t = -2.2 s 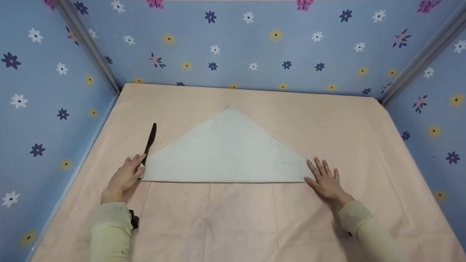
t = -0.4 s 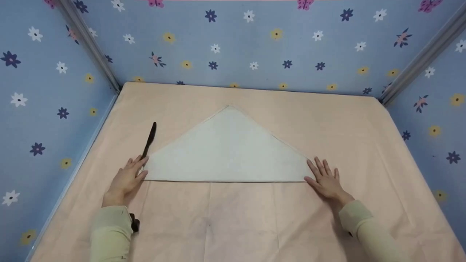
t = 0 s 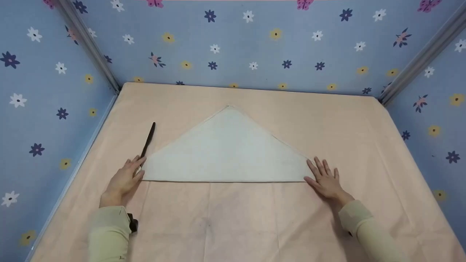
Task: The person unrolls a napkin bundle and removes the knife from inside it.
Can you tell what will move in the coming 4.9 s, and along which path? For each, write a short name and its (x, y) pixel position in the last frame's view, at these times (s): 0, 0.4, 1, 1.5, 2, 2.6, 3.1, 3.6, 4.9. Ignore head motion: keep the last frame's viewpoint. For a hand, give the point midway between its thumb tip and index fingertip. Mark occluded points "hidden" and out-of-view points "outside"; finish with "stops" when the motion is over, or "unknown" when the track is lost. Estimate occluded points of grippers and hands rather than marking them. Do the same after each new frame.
left hand: (140, 161) (135, 161) (131, 162) (134, 162) (142, 160) (141, 160) (139, 158) (137, 157) (125, 158)

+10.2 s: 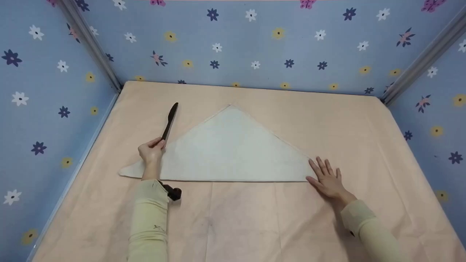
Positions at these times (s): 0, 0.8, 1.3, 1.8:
black plastic knife: (169, 124) (175, 117) (175, 116) hidden
left hand: (158, 136) (166, 126) (167, 125) unknown

